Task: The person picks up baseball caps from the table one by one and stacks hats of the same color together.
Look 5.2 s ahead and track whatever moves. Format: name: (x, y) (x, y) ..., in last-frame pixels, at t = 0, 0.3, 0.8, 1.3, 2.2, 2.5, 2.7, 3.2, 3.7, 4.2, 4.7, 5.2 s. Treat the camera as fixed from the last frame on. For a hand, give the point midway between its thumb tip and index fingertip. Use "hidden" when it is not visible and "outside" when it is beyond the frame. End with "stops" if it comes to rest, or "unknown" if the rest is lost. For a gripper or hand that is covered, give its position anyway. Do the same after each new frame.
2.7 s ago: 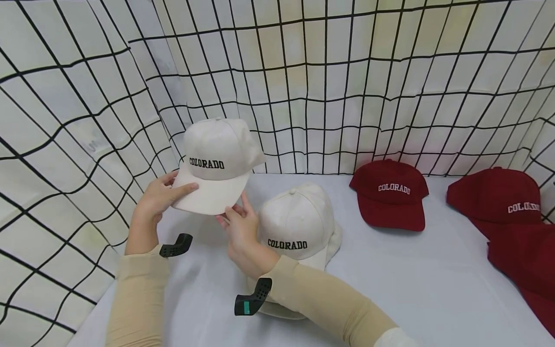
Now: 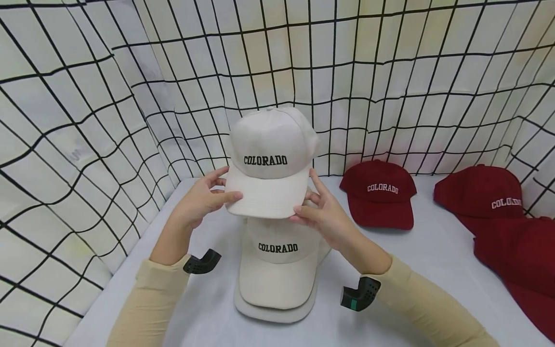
white Colorado baseball cap: (270, 162) (278, 167) (286, 178) (289, 185) (291, 190) (292, 192) (292, 194) (291, 198) (288, 204) (284, 213) (282, 219) (281, 220)
left hand: (225, 181) (233, 186) (241, 194) (242, 200) (242, 205) (242, 206) (243, 206) (241, 208) (238, 212) (234, 222) (234, 221) (237, 214)
right hand: (292, 187) (301, 191) (309, 202) (310, 209) (314, 215) (317, 218) (316, 220) (316, 223) (313, 231) (310, 239) (310, 241) (305, 236)

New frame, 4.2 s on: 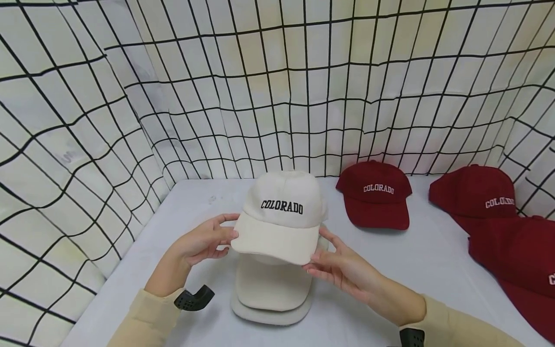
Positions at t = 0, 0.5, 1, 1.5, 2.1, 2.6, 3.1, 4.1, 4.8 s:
white Colorado baseball cap: (280, 214) (279, 219) (278, 222) (275, 228) (274, 234) (273, 239) (274, 242) stops
left hand: (230, 224) (230, 223) (233, 216) (232, 222) (230, 230) (230, 237) (230, 243) (231, 247) (231, 247)

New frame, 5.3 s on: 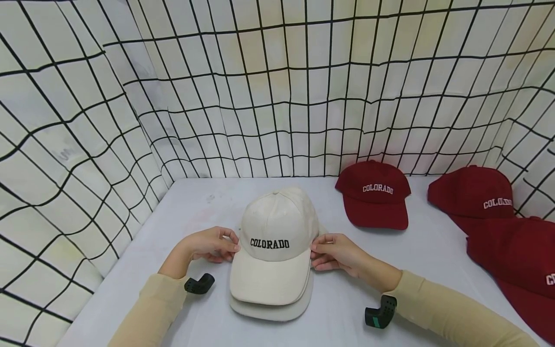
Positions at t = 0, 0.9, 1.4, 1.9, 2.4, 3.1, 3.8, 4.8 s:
left hand: (229, 247) (231, 208) (265, 190) (323, 192) (350, 177) (349, 180) (336, 193) (332, 195)
right hand: (299, 247) (327, 230) (361, 204) (387, 187) (398, 188) (401, 197) (396, 202) (393, 200)

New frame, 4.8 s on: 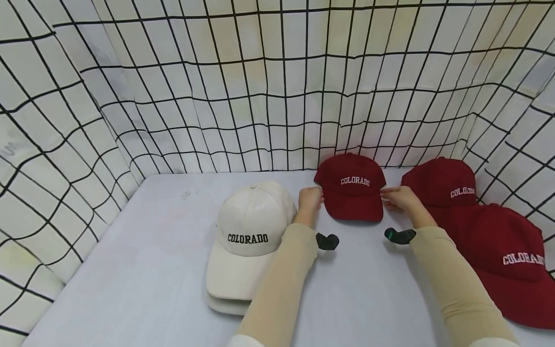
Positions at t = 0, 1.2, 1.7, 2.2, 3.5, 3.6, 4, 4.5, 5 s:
red Colorado baseball cap: (351, 187) (359, 185) (366, 187) (370, 193) (367, 214) (367, 216) (365, 225) (361, 234) (363, 242)
left hand: (311, 190) (316, 191) (324, 195) (326, 199) (323, 224) (323, 226) (319, 232) (315, 240) (316, 246)
right hand: (369, 193) (376, 187) (384, 187) (386, 193) (389, 211) (389, 213) (388, 220) (385, 228) (385, 237)

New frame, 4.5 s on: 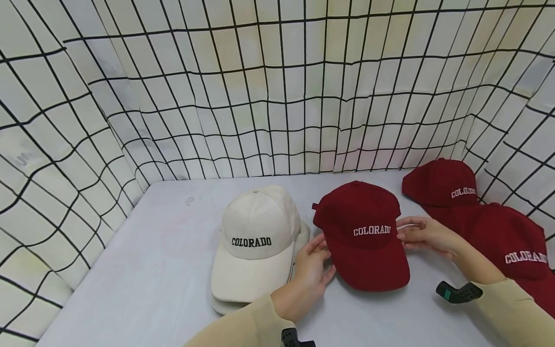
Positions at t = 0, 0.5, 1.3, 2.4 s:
red Colorado baseball cap: (362, 234) (364, 242) (364, 250) (360, 252)
left hand: (317, 242) (318, 247) (314, 256) (310, 255)
right hand: (387, 229) (387, 238) (387, 243) (386, 244)

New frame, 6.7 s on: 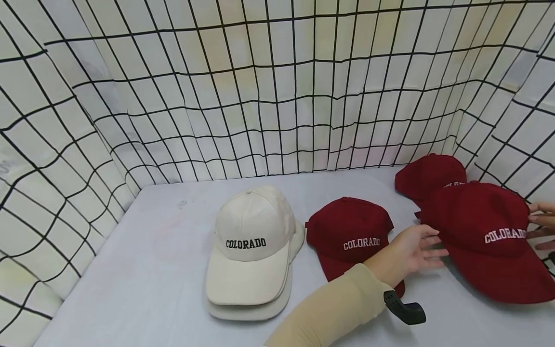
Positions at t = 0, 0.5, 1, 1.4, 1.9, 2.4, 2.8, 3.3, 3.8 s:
red Colorado baseball cap: (487, 239) (470, 223) (459, 214) (445, 208) (420, 198) (396, 192) (379, 189) (362, 190) (352, 201)
left hand: (423, 230) (413, 220) (401, 215) (389, 208) (367, 197) (343, 193) (329, 189) (314, 192) (308, 200)

